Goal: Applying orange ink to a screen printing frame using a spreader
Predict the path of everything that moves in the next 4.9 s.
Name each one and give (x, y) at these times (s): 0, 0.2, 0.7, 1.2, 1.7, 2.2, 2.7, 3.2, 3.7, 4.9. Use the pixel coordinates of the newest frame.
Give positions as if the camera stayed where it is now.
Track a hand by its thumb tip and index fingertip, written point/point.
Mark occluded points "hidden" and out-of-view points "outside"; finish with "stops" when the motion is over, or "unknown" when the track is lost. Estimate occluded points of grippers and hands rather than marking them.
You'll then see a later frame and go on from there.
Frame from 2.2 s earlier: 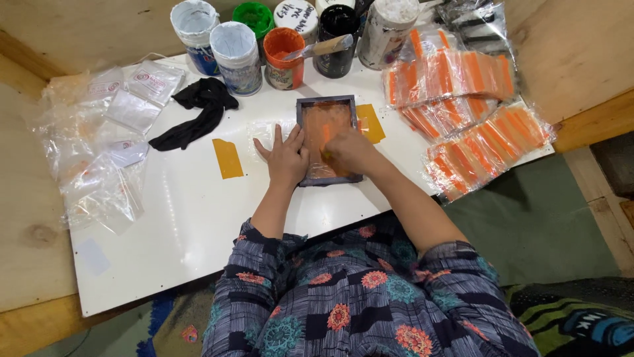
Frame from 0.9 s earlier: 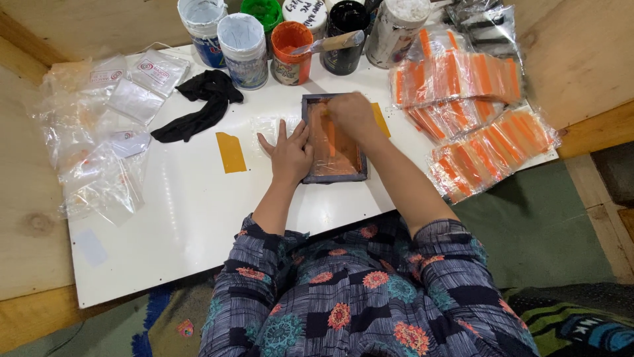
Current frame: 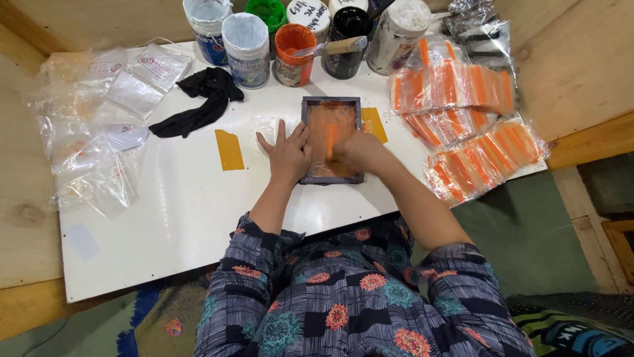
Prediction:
yellow ink spreader: (335, 156) (332, 113) (325, 157) (334, 116) (335, 168) (331, 113) (325, 155) (340, 135) (330, 165) (323, 149)
right hand: (338, 157)/(339, 156) (336, 115)/(336, 114) (327, 160)/(326, 158) (335, 118)/(334, 117) (341, 169)/(338, 170) (330, 118)/(328, 113) (325, 158)/(325, 155) (342, 138)/(337, 135) (333, 166)/(325, 167) (329, 151)/(327, 148)

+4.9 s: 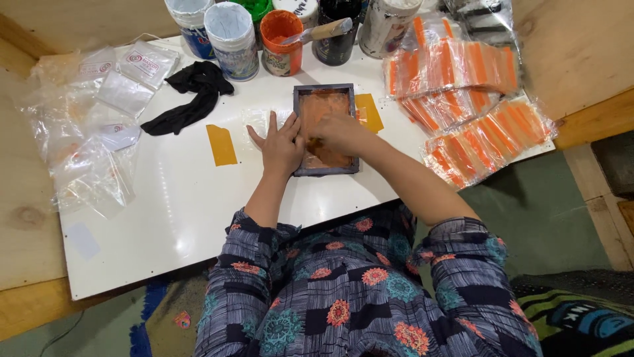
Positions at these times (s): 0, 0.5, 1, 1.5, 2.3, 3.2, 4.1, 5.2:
yellow ink spreader: (316, 140) (330, 155) (332, 130) (335, 152) (323, 143) (324, 108) (320, 103) (327, 100)
right hand: (322, 141)/(320, 139) (332, 157)/(335, 161) (339, 133)/(332, 130) (337, 159)/(332, 155) (322, 149)/(327, 149) (329, 109)/(329, 114) (322, 101)/(320, 103) (330, 103)/(329, 103)

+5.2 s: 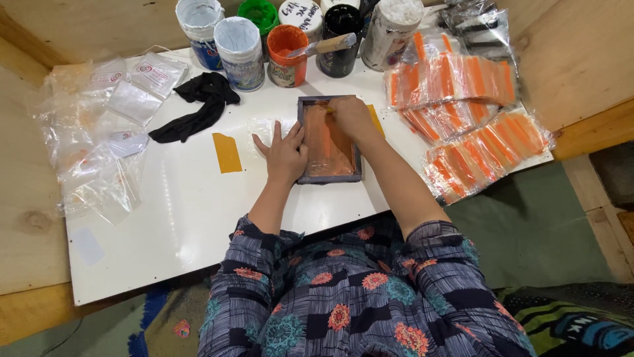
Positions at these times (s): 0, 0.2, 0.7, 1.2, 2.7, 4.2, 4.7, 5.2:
yellow ink spreader: (330, 110) (328, 124) (335, 146) (336, 157) (344, 140) (322, 126) (322, 153) (322, 146)
right hand: (333, 113)/(332, 113) (329, 127)/(326, 127) (335, 151)/(329, 149) (342, 156)/(339, 157) (348, 141)/(344, 138) (322, 122)/(322, 125) (325, 155)/(330, 154) (322, 154)/(327, 152)

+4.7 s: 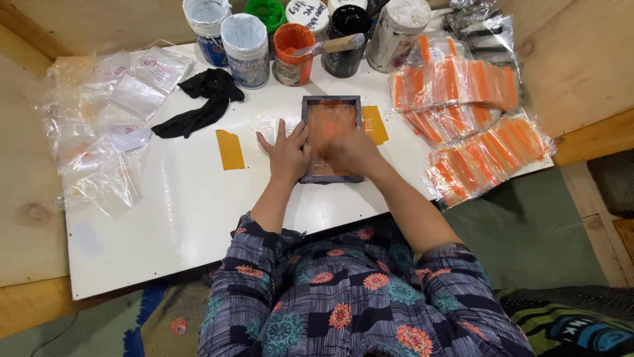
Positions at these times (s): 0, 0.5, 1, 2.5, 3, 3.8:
yellow ink spreader: (327, 152) (326, 145) (322, 158) (325, 117) (323, 129) (340, 167)
left hand: (304, 145)/(308, 128) (304, 146)/(308, 128) (303, 144)/(308, 127) (304, 145)/(309, 127) (303, 145)/(308, 127) (275, 134)/(276, 119)
right hand: (330, 154)/(335, 153) (326, 153)/(331, 151) (330, 156)/(327, 154) (331, 113)/(327, 116) (331, 121)/(326, 123) (343, 174)/(341, 169)

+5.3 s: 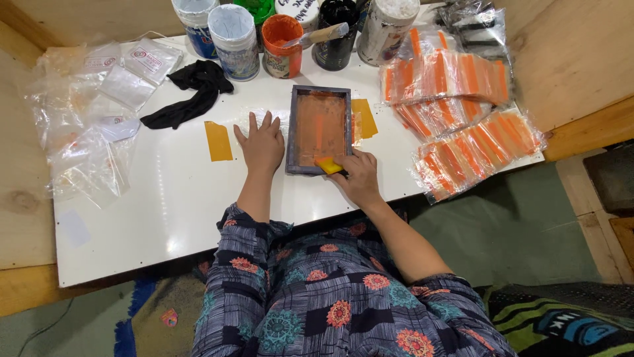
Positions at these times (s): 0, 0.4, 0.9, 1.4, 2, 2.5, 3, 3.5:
yellow ink spreader: (329, 166) (330, 164) (331, 162) (341, 156) (404, 128) (409, 134) (410, 133) (421, 130)
screen printing frame: (319, 130) (320, 127) (321, 126) (326, 117) (374, 88) (381, 92) (381, 91) (392, 89)
left hand: (278, 132)/(279, 120) (278, 132)/(279, 120) (278, 132)/(278, 120) (277, 133)/(278, 120) (273, 132)/(273, 120) (284, 130)/(284, 121) (351, 172)/(337, 149) (358, 168)/(348, 145)
right hand: (328, 173)/(334, 160) (329, 173)/(335, 159) (331, 172)/(337, 158) (337, 166)/(344, 153) (392, 133)/(394, 125) (398, 138)/(399, 130) (399, 138)/(399, 128) (413, 134)/(411, 131)

